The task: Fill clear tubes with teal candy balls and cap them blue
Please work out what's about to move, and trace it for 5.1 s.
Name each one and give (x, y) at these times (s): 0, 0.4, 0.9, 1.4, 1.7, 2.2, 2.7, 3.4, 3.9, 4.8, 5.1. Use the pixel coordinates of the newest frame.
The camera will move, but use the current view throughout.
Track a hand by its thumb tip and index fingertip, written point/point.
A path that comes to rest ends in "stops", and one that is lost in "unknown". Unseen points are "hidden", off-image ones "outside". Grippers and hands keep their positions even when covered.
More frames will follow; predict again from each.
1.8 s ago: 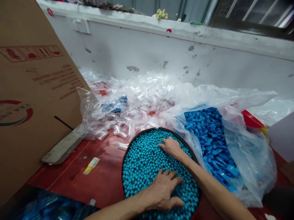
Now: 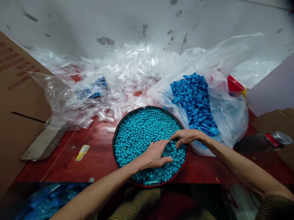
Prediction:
clear plastic tube: hidden hidden hidden hidden (137, 106) (138, 111) (145, 123) hidden hidden hidden hidden
left hand: (172, 162)/(172, 144) (173, 164)/(174, 148) (175, 170)/(174, 150) (122, 112)/(116, 108) (135, 115)/(136, 105) (137, 113)/(140, 110) (140, 122)/(144, 121) (123, 108)/(117, 103) (133, 109)/(134, 104) (136, 126)/(138, 121) (131, 134)/(134, 129)
right hand: (178, 149)/(169, 144) (180, 147)/(170, 144) (179, 149)/(168, 148) (141, 108)/(138, 103) (144, 111)/(140, 105) (142, 115)/(140, 111) (150, 124)/(153, 125) (142, 104)/(144, 101) (138, 101)/(136, 98) (147, 117)/(147, 115) (146, 126)/(146, 123)

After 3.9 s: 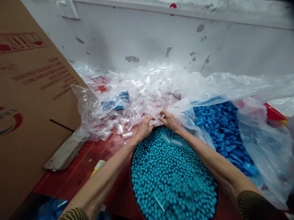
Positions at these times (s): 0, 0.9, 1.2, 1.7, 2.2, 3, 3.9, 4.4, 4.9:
clear plastic tube: hidden hidden hidden (176, 147) (176, 147) (173, 147) (168, 147) (167, 156) (163, 151)
left hand: (154, 126)/(156, 121) (158, 147)/(160, 141) (153, 156)/(156, 150) (150, 165)/(155, 159) (162, 179)/(167, 168) (166, 193)/(167, 181) (165, 192)/(165, 179) (170, 160)/(169, 147) (165, 157)/(162, 146)
right hand: (160, 118)/(159, 114) (171, 138)/(169, 134) (167, 148)/(167, 143) (168, 165)/(164, 159) (168, 174)/(164, 166) (172, 148)/(175, 143) (165, 147)/(170, 143) (166, 144)/(166, 154) (162, 157)/(160, 145)

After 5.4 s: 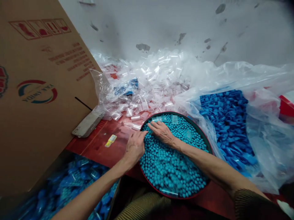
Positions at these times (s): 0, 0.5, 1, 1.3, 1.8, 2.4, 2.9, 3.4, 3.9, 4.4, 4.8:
clear plastic tube: (157, 119) (157, 119) (157, 119) (157, 119) (157, 119) (160, 123) (164, 123) hidden hidden hidden hidden
left hand: (142, 140)/(149, 132) (140, 143)/(148, 136) (143, 143)/(149, 138) (146, 142)/(152, 138) (152, 150)/(156, 143) (158, 126)/(159, 123) (161, 127)/(161, 126) (155, 111)/(156, 108) (166, 148)/(167, 145) (166, 155)/(165, 155) (162, 151)/(164, 146)

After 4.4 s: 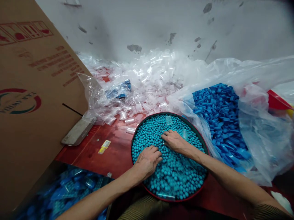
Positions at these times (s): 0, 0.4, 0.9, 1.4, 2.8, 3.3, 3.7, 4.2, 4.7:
clear plastic tube: (185, 134) (185, 134) (184, 134) (183, 132) (178, 136) (179, 148) hidden hidden hidden
left hand: (161, 158)/(161, 158) (158, 155)/(159, 150) (164, 158)/(168, 152) (164, 158)/(168, 153) (164, 159)/(168, 152) (179, 158)/(183, 148) (178, 161)/(181, 155) stops
right hand: (166, 142)/(164, 141) (168, 149)/(160, 142) (181, 140)/(177, 136) (181, 133)/(185, 131) (181, 152)/(175, 147) (182, 152)/(178, 152) (166, 118)/(171, 117) (168, 128)/(169, 124) (171, 131)/(167, 128)

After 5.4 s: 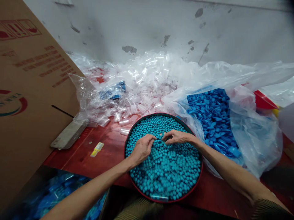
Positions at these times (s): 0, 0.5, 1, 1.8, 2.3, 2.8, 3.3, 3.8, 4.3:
clear plastic tube: hidden hidden hidden (149, 113) (154, 129) (154, 135) hidden hidden hidden
clear plastic tube: hidden hidden hidden hidden hidden (135, 118) (141, 117) (146, 121) (138, 134)
left hand: (154, 141)/(157, 140) (155, 147)/(159, 143) (132, 121)/(127, 115) (140, 114)/(141, 112) (142, 111)/(142, 109) (139, 114)/(135, 111) (142, 120)/(143, 114) (143, 123)/(143, 113) (133, 123)/(137, 118)
right hand: (166, 144)/(162, 142) (161, 146)/(158, 144) (135, 109)/(136, 106) (151, 114)/(148, 110) (155, 129)/(151, 129) (155, 140)/(153, 134) (150, 126)/(149, 122) (146, 122)/(147, 117) (142, 143)/(141, 138)

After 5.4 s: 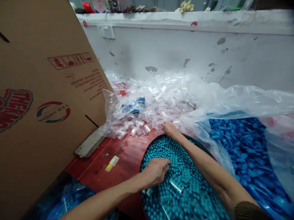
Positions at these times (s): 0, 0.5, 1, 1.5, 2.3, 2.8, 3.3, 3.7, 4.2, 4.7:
clear plastic tube: (161, 127) (162, 135) (160, 137) (158, 156) (152, 162) (155, 159) hidden hidden hidden hidden
clear plastic tube: hidden hidden hidden hidden hidden hidden hidden (158, 125) (185, 149) (181, 156)
left hand: (168, 167)/(171, 167) (163, 129)/(166, 130) (156, 139)/(158, 137) (151, 146)/(155, 145) (148, 146)/(152, 145) (153, 155)/(159, 153) (163, 168)/(166, 165) (181, 168)/(183, 159) (190, 184)/(190, 174) (187, 191)/(186, 181)
right hand: (162, 127)/(162, 127) (161, 138)/(160, 136) (167, 146)/(164, 139) (162, 163)/(159, 157) (154, 167)/(151, 162) (158, 161)/(160, 162) (154, 132)/(155, 128) (159, 131)/(157, 124) (187, 153)/(184, 147) (186, 172)/(179, 164)

